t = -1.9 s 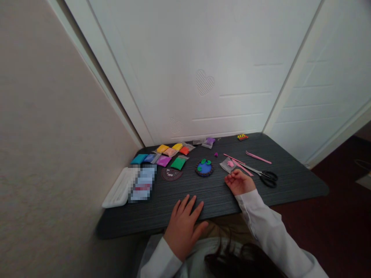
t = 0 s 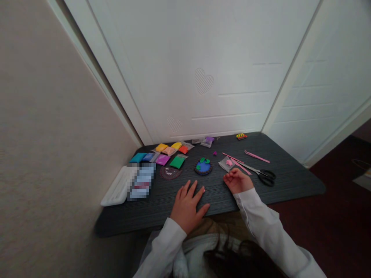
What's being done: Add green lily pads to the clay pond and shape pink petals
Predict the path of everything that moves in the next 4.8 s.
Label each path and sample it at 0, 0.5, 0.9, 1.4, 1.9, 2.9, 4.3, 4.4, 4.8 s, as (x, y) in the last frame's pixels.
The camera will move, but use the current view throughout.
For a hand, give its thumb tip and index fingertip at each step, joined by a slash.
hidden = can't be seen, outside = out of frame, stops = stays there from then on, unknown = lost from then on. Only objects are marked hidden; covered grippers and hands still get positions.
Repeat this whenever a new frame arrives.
left hand: (207, 206)/(206, 189) (209, 211)/(208, 190) (209, 213)/(208, 191) (208, 210)/(207, 189) (207, 204)/(205, 186) (207, 202)/(204, 184) (208, 206)/(207, 188) (207, 204)/(205, 186) (207, 201)/(203, 184)

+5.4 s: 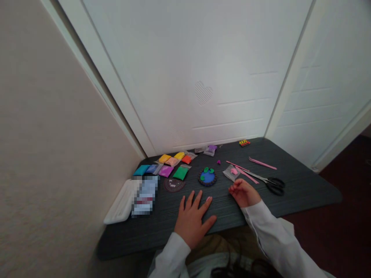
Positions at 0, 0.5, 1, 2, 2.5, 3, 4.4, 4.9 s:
small pink clay piece: hidden hidden hidden hidden (203, 194) (203, 195) (213, 205) (211, 204)
left hand: (215, 219)/(213, 199) (213, 217)/(211, 197) (215, 216)/(212, 197) (214, 214)/(211, 196) (212, 211)/(205, 193) (205, 202)/(202, 196) (212, 216)/(212, 203) (210, 207)/(210, 207)

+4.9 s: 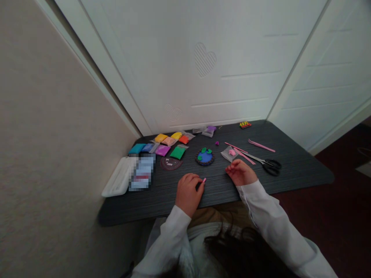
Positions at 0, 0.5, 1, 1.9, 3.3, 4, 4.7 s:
left hand: (204, 183)/(204, 182) (211, 194)/(208, 178) (209, 194)/(206, 177) (208, 193)/(205, 175) (210, 191)/(207, 174) (203, 186)/(202, 176) (205, 186)/(203, 182)

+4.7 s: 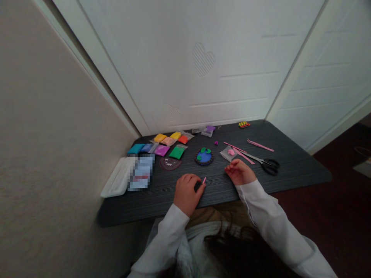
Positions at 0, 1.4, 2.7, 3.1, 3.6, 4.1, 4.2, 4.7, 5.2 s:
pink plastic clay knife: (243, 156) (243, 156) (242, 155) (245, 155) (208, 177) (209, 181) stops
left hand: (204, 185)/(202, 182) (211, 191)/(207, 174) (203, 186)/(201, 178) (202, 185)/(201, 179) (199, 185)/(198, 172) (198, 185)/(202, 175) (199, 185)/(202, 175) stops
right hand: (233, 168)/(235, 164) (233, 168)/(235, 164) (245, 158)/(247, 159) (250, 160)/(251, 156) (214, 184)/(207, 175) (212, 186)/(205, 178) (212, 186)/(205, 178) (210, 185)/(204, 178) (214, 189)/(207, 181)

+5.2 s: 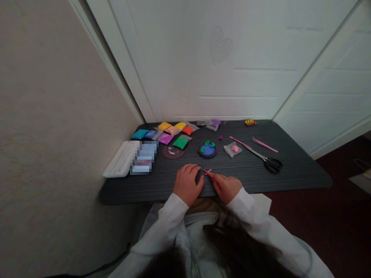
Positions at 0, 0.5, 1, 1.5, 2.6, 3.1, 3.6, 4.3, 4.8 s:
small pink clay piece: (209, 171) (206, 172) (207, 173) (210, 171) (210, 170) (210, 170) (209, 170) (210, 170) (197, 165)
pink plastic clay knife: (211, 175) (211, 175) (218, 170) (217, 171) (216, 174) (215, 173) (215, 173) (234, 164) (246, 163)
left hand: (202, 177)/(202, 169) (205, 175)/(205, 174) (204, 175)/(206, 170) (208, 172)/(209, 172) (203, 173)/(209, 168) (204, 171)/(207, 166) (208, 175)/(209, 171) (209, 171)/(211, 171) (197, 166)/(198, 163)
right hand: (215, 181)/(209, 173) (212, 178)/(206, 172) (221, 173)/(217, 167) (220, 174)/(216, 168) (217, 177)/(212, 172) (217, 176)/(212, 171) (220, 178)/(215, 173) (238, 169)/(232, 163) (251, 168)/(246, 163)

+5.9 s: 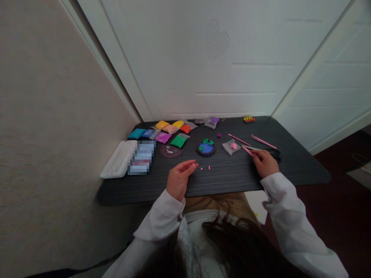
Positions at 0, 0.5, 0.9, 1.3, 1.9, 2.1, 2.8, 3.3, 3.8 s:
small pink clay piece: (196, 164) (195, 167) (191, 162) (194, 162) (194, 164) (194, 164) (199, 168) (211, 174) hidden
left hand: (195, 167)/(194, 161) (193, 165)/(192, 166) (189, 163)/(191, 161) (192, 165)/(191, 160) (194, 167)/(190, 165) (192, 165)/(192, 163) (197, 168)/(198, 167) (210, 174)/(215, 174) (190, 165)/(194, 165)
right hand: (255, 155)/(250, 151) (254, 155)/(251, 152) (253, 155)/(250, 152) (253, 156)/(251, 152) (252, 156)/(250, 152) (252, 156)/(251, 153) (251, 159)/(248, 153) (215, 179)/(211, 172) (222, 167)/(221, 164)

